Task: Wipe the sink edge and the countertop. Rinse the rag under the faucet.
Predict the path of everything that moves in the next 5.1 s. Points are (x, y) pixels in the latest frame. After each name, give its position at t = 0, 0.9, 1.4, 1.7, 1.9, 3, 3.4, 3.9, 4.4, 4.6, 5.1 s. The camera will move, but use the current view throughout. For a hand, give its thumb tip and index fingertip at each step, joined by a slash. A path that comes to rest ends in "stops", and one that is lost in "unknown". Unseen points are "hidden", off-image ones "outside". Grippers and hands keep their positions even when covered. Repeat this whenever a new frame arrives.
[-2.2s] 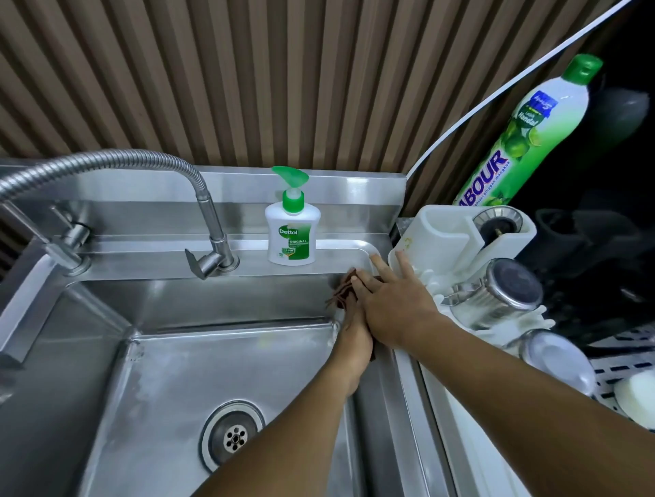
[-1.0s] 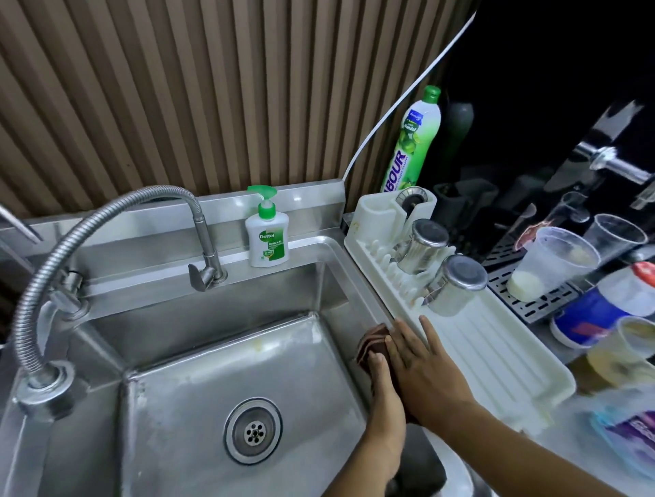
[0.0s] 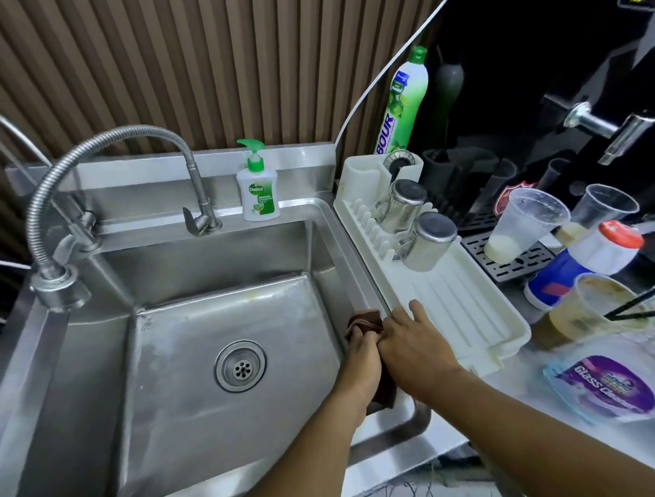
dark brown rag: (372, 343) (308, 467) outside outside outside (32, 385) (15, 421) (88, 389) (184, 362) (171, 359) (196, 372)
flexible metal faucet spout: (97, 144) (97, 144) (97, 144) (97, 144) (97, 144) (97, 144) (97, 144) (97, 144) (97, 144) (97, 144) (94, 166)
left hand: (377, 336)/(387, 334) (304, 478)/(303, 427) outside/(162, 482) outside outside (12, 384)/(40, 348) outside (62, 348)/(69, 341) (108, 292)/(133, 338) (93, 288)/(115, 332) (66, 268)/(45, 294)
right hand: (390, 342)/(392, 339) outside/(309, 420) outside outside outside (37, 344)/(9, 370) (35, 384)/(33, 371) (122, 383)/(95, 398) (168, 342)/(160, 320) (170, 333)/(153, 320) (201, 348)/(193, 343)

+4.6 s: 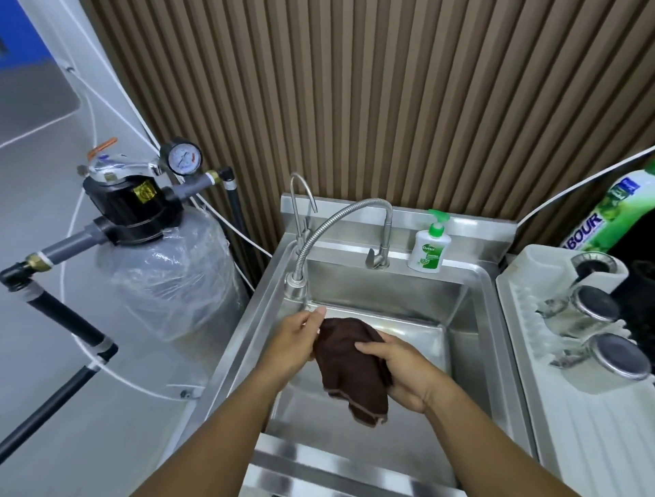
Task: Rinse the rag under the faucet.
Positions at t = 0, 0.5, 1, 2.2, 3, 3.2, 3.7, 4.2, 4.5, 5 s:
dark brown rag: (351, 367) (351, 377) (358, 380) (359, 376) (351, 368) (350, 368) (355, 367) (355, 371) stops
flexible metal faucet spout: (336, 217) (336, 219) (378, 237) (381, 245) stops
left hand: (327, 305)/(325, 333) (306, 278)/(295, 292) (365, 292)/(367, 312) (364, 274)/(366, 300) (340, 341)/(351, 338) (339, 339)/(349, 336) (360, 335)/(364, 342) (363, 344)/(365, 355) (366, 342)/(366, 349) (367, 346)/(367, 350)
right hand: (355, 349)/(345, 334) (360, 363)/(353, 354) (375, 377)/(356, 365) (374, 356)/(357, 351) (358, 335)/(360, 335) (362, 351)/(355, 349) (354, 343)/(350, 344) (357, 338)/(347, 353) (354, 331)/(355, 342) (354, 340)/(356, 346)

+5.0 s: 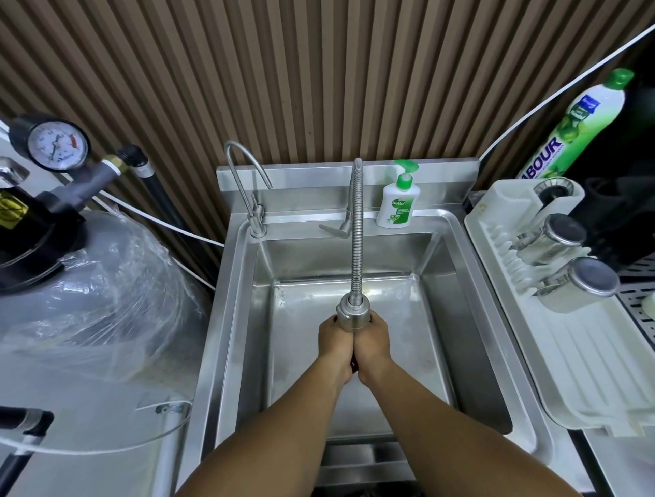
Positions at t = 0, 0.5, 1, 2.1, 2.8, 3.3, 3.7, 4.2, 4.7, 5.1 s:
dark brown rag: (354, 359) (351, 360) (350, 348) (353, 359) (354, 352) (354, 358) (349, 370) (353, 378) (350, 351) (353, 345)
left hand: (359, 325)/(361, 329) (357, 332)/(357, 334) (330, 318)/(344, 327) (354, 331)/(361, 337) (356, 319)/(365, 330) (340, 339)/(350, 343) (334, 352)/(342, 351) (326, 356)/(338, 357) (334, 337)/(345, 332) (342, 314)/(356, 323)
right hand: (344, 322)/(349, 329) (345, 329)/(353, 333) (376, 323)/(357, 329) (350, 334)/(352, 339) (352, 313)/(344, 331) (365, 338)/(360, 338) (357, 358)/(353, 352) (375, 355)/(360, 360) (365, 340)/(355, 329) (358, 326)/(345, 324)

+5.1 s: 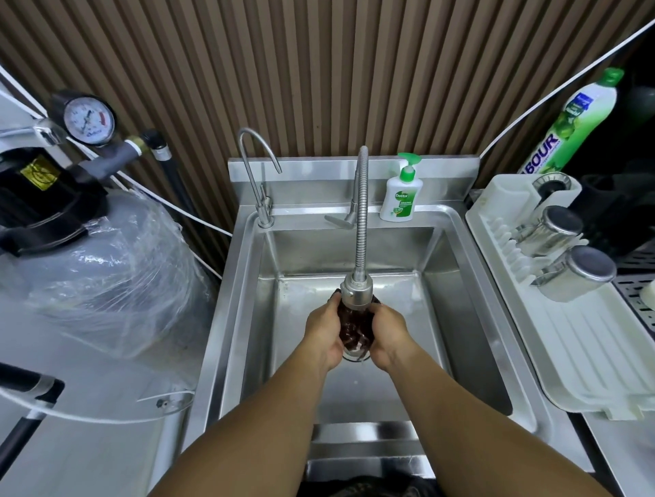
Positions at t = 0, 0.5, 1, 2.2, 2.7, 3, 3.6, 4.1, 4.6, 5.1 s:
dark brown rag: (356, 327) (358, 336) (355, 336) (356, 330) (356, 336) (356, 336) (354, 338) (354, 336) (355, 344) (356, 328)
left hand: (346, 296)/(359, 306) (361, 312)/(363, 316) (361, 309)/(359, 312) (357, 302)/(366, 317) (358, 309)/(360, 313) (358, 307)/(360, 310) (359, 308)/(357, 312) (358, 308)/(357, 314) (361, 313)/(364, 316) (357, 307)/(362, 309)
right hand: (361, 308)/(348, 306) (356, 303)/(358, 314) (346, 305)/(359, 309) (358, 301)/(347, 320) (350, 306)/(357, 310) (350, 304)/(357, 308) (349, 306)/(358, 313) (350, 306)/(351, 312) (352, 313)/(362, 320) (364, 302)/(353, 311)

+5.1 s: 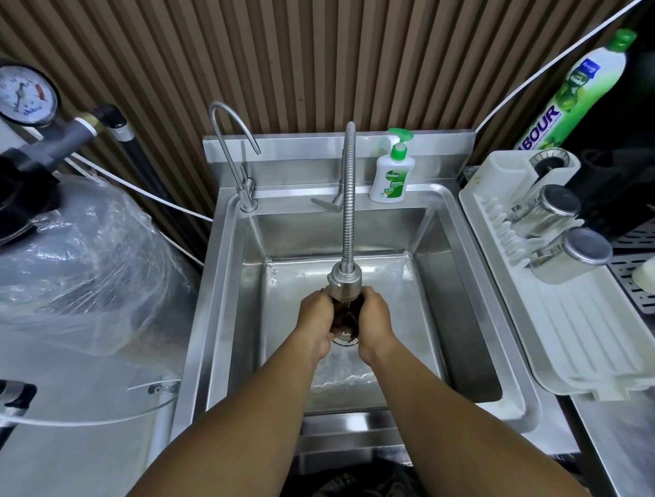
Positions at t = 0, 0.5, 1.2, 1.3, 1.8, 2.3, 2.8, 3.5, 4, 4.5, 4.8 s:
dark brown rag: (346, 318) (345, 337) (340, 322) (341, 321) (351, 318) (350, 328) (335, 338) (360, 353) (368, 370) (366, 377) (359, 351)
metal faucet lever: (325, 205) (325, 205) (325, 205) (325, 205) (329, 204) (342, 202) stops
left hand: (346, 296)/(352, 298) (348, 305)/(350, 311) (316, 255)/(323, 265) (317, 233)/(319, 240) (339, 198)/(334, 203) (310, 271)/(315, 256) (333, 363)/(335, 341) (355, 365)/(357, 351) (357, 375)/(356, 371) (345, 357)/(344, 351) (348, 358)/(349, 345)
right hand: (354, 291)/(342, 300) (346, 305)/(348, 314) (343, 291)/(337, 308) (338, 299)/(341, 310) (352, 299)/(346, 299) (358, 307)/(346, 314) (346, 327)/(332, 330) (368, 349)/(365, 349) (355, 314)/(329, 373) (344, 396)/(350, 381) (350, 368)/(350, 358)

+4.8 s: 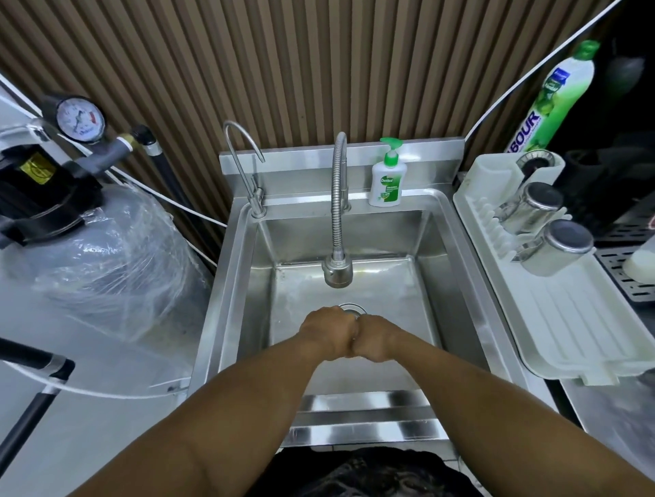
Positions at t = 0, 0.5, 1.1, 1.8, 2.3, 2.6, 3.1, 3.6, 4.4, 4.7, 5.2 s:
dark brown rag: (354, 338) (358, 337) (355, 334) (382, 345) (357, 348) (352, 341) (355, 333) (358, 330) (375, 312) (383, 307) (397, 300)
left hand: (344, 344)/(345, 333) (349, 339)/(354, 333) (348, 352)/(348, 345) (362, 336)/(362, 326) (351, 356)/(346, 348) (344, 345)/(348, 346) (346, 346)/(352, 346) (352, 351)/(357, 343) (390, 328)/(378, 312) (397, 312)/(382, 307) (383, 289)/(385, 279)
right hand: (346, 353)/(347, 345) (368, 339)/(365, 333) (373, 361)/(371, 342) (365, 303)/(350, 377) (352, 376)/(363, 369) (362, 341)/(358, 334) (379, 363)/(374, 346) (378, 348)/(376, 334) (386, 317)/(385, 314) (392, 297)/(409, 307) (409, 277)/(416, 259)

